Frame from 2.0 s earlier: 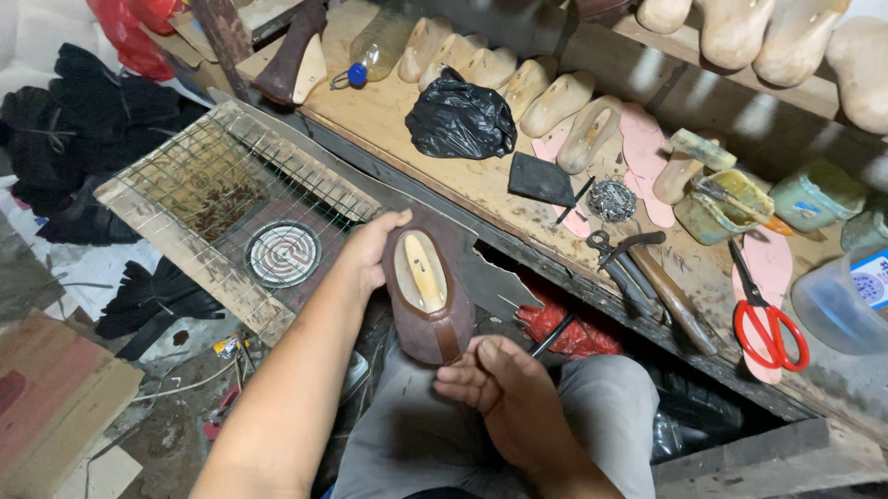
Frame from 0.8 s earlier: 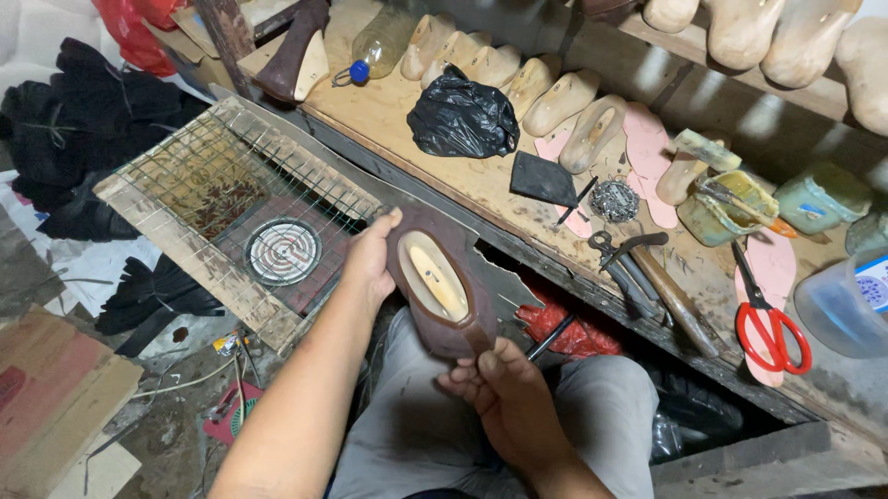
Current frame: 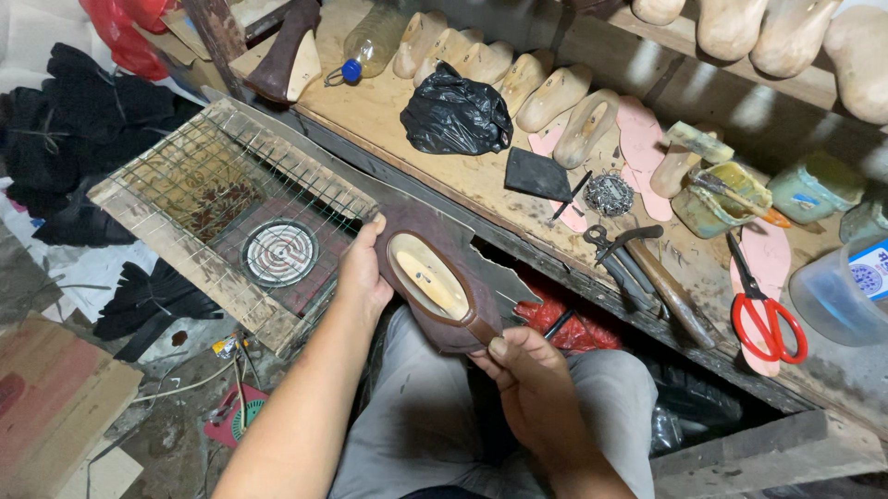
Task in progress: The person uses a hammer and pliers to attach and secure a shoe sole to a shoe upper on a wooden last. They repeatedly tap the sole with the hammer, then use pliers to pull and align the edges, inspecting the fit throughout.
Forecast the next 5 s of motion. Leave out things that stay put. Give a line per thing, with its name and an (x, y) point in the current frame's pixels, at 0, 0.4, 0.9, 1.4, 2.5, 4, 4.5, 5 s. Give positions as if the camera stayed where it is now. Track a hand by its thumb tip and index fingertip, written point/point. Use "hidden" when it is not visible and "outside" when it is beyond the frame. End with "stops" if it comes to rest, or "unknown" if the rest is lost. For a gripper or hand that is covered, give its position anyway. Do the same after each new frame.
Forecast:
brown leather shoe on wooden last: (434, 281) (437, 281) (443, 281) (445, 321) (421, 306) (432, 310) (425, 286) (431, 299)
left hand: (380, 218)/(394, 215) (413, 205)/(429, 212) (413, 215)/(419, 215) (437, 231)/(444, 227) (386, 226)/(411, 234) (386, 255)/(400, 253) (401, 238)/(424, 242) (403, 247)/(424, 250)
right hand: (508, 342)/(502, 342) (467, 367)/(506, 334) (459, 343)/(487, 305) (511, 315)/(510, 296) (494, 320)/(483, 304) (460, 354)/(494, 330) (477, 334)/(459, 338) (478, 344)/(479, 352)

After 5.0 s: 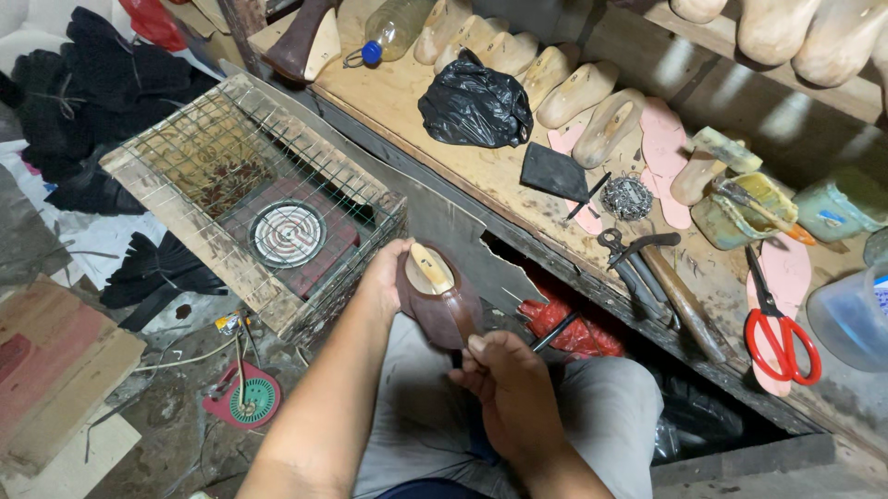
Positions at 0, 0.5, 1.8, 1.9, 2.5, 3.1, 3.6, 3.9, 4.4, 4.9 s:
brown leather shoe on wooden last: (437, 294) (440, 303) (436, 314) (437, 307) (436, 317) (440, 296) (439, 294) (441, 298) (455, 319) (465, 408)
left hand: (412, 240)/(433, 245) (424, 237)/(439, 246) (422, 249)/(437, 259) (415, 245)/(433, 255) (418, 247)/(435, 255) (424, 252)/(443, 258) (400, 251)/(428, 249) (397, 249)/(420, 248) (413, 239)/(428, 239) (494, 320)/(500, 310)
right hand: (481, 343)/(481, 351) (464, 362)/(467, 375) (448, 372)/(466, 335) (467, 362)/(488, 321) (485, 343)/(476, 353) (486, 341)/(465, 351) (438, 349)/(443, 355) (437, 347)/(448, 339) (445, 386)/(466, 347) (472, 295)/(477, 292)

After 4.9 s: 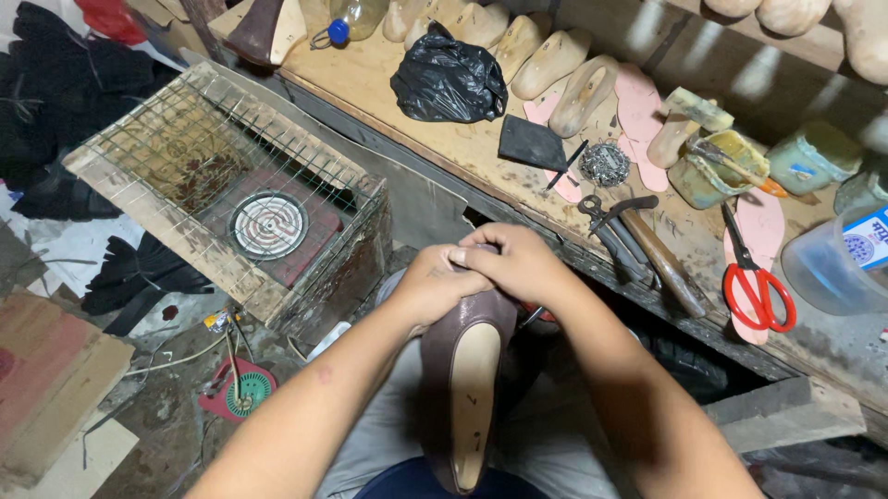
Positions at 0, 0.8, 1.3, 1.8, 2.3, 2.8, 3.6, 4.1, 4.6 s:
brown leather shoe on wooden last: (468, 367) (454, 360) (451, 357) (463, 302) (440, 256) (429, 283) (427, 277) (445, 296) (449, 303)
left hand: (490, 281)/(495, 271) (468, 281)/(468, 278) (463, 275)/(468, 273) (435, 227)/(431, 211) (461, 289)/(438, 228) (430, 266)/(437, 224) (420, 249)/(427, 215) (450, 286)/(463, 237) (463, 291)/(469, 258)
right hand: (467, 260)/(471, 257) (475, 248)/(470, 260) (479, 249)/(474, 231) (478, 257)/(479, 232) (460, 273)/(447, 249) (462, 261)/(459, 230) (472, 265)/(469, 265) (462, 253)/(468, 239) (463, 240)/(459, 236)

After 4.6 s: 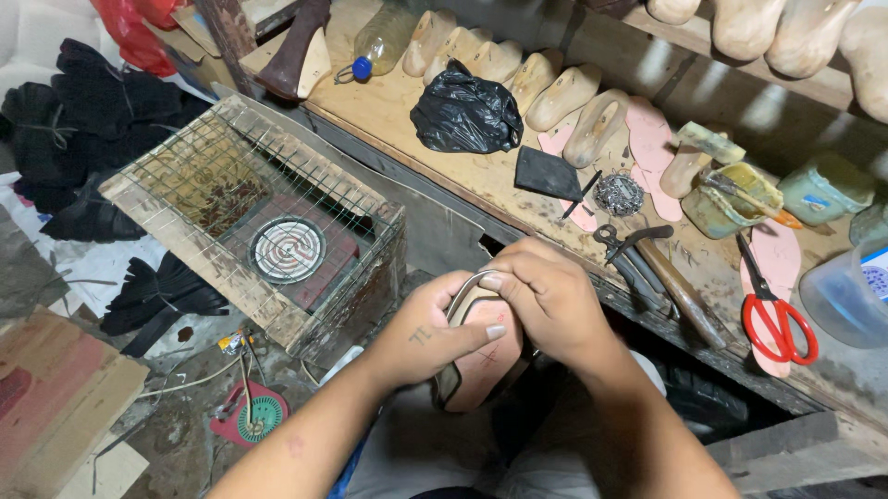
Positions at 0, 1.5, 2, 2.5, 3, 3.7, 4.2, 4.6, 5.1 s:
brown leather shoe on wooden last: (480, 340) (403, 284) (405, 278) (400, 273) (409, 275) (440, 284) (447, 284) (451, 282) (470, 294)
wooden-handled hammer: (679, 286) (679, 286) (679, 286) (679, 286) (679, 286) (679, 278) (752, 303) (775, 313) (775, 313)
gray-handled metal pliers: (629, 266) (629, 266) (629, 266) (629, 266) (629, 266) (629, 266) (629, 266) (634, 260) (690, 241)
left hand: (494, 328)/(499, 294) (358, 241)/(365, 231) (361, 235)/(369, 221) (363, 227)/(370, 210) (374, 230)/(379, 212) (427, 244)/(434, 219) (441, 242)/(448, 215) (445, 240)/(454, 212) (470, 262)/(475, 227)
right hand: (495, 277)/(490, 273) (486, 353)/(485, 365) (483, 354)/(478, 367) (484, 349)/(472, 366) (479, 354)/(479, 370) (669, 290)/(690, 271) (738, 309)/(763, 303) (635, 291)/(653, 275) (654, 255)/(657, 263)

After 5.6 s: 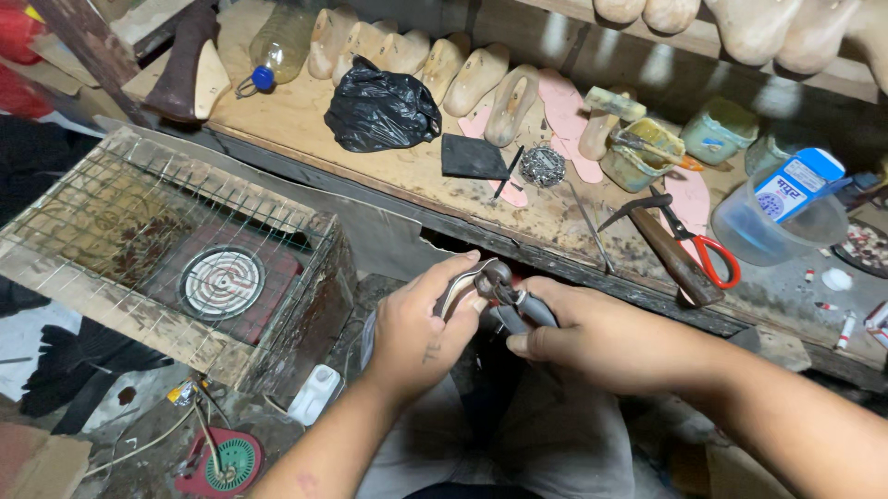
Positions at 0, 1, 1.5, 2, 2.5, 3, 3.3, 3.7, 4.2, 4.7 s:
brown leather shoe on wooden last: (465, 291) (471, 297) (431, 289) (426, 266) (443, 293) (419, 288) (422, 284) (431, 281) (422, 263) (387, 364)
wooden-handled hammer: (669, 249) (669, 249) (669, 249) (669, 249) (669, 249) (669, 249) (669, 249) (669, 249) (669, 234) (530, 302)
gray-handled metal pliers: (516, 305) (511, 317) (460, 269) (437, 257) (463, 286) (435, 294) (471, 280) (550, 203) (559, 209) (559, 209)
left hand: (475, 300)/(471, 256) (477, 312)/(474, 265) (414, 258)/(423, 224) (403, 241)/(407, 214) (421, 271)/(430, 236) (404, 262)/(402, 242) (394, 253)/(383, 228) (403, 253)/(396, 216) (423, 257)/(411, 222) (417, 316)/(425, 318)
right hand: (520, 350)/(507, 324) (507, 345)/(525, 317) (463, 301)/(481, 279) (437, 284)/(451, 269) (471, 330)/(487, 313) (436, 329)/(455, 313) (474, 301)/(485, 285) (547, 228)/(567, 195) (661, 250)/(690, 237) (503, 320)/(517, 292)

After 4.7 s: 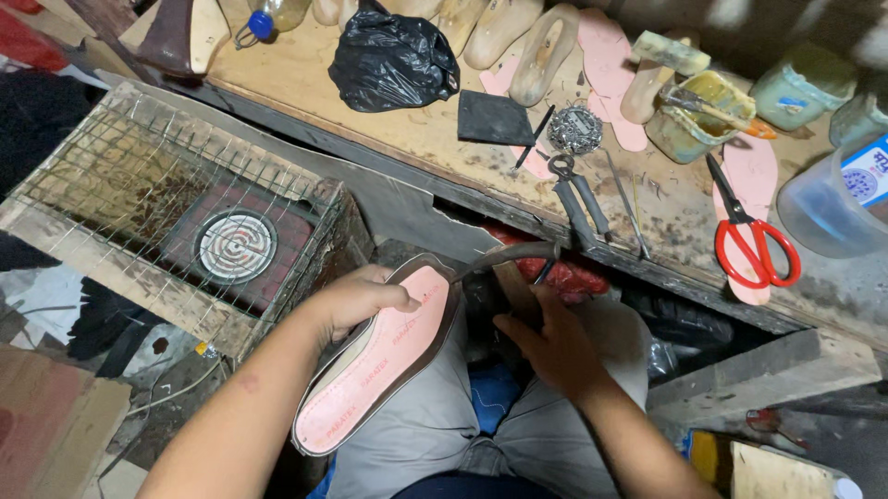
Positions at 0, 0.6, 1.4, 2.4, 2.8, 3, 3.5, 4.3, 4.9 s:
brown leather shoe on wooden last: (377, 353) (376, 253) (357, 253) (402, 280) (408, 279) (407, 282) (418, 301) (402, 304) (386, 271)
wooden-handled hammer: (523, 305) (689, 226) (693, 246) stops
gray-handled metal pliers: (576, 198) (576, 198) (562, 189) (472, 236) (486, 250) (477, 262) (463, 347) (442, 317) (408, 269)
left hand: (410, 306)/(421, 306) (370, 230)/(377, 197) (353, 246)/(337, 193) (392, 295)/(394, 235) (403, 298)/(400, 215) (404, 284)/(400, 223) (434, 308)/(429, 265) (401, 308)/(400, 251) (355, 248)/(374, 207)
right hand: (500, 316)/(519, 286) (664, 236)/(696, 226) (559, 225)/(585, 199) (446, 279)/(444, 241) (447, 270)/(451, 242) (442, 276)/(455, 264) (458, 390)/(444, 350) (438, 331)/(465, 306) (402, 290)/(427, 269)

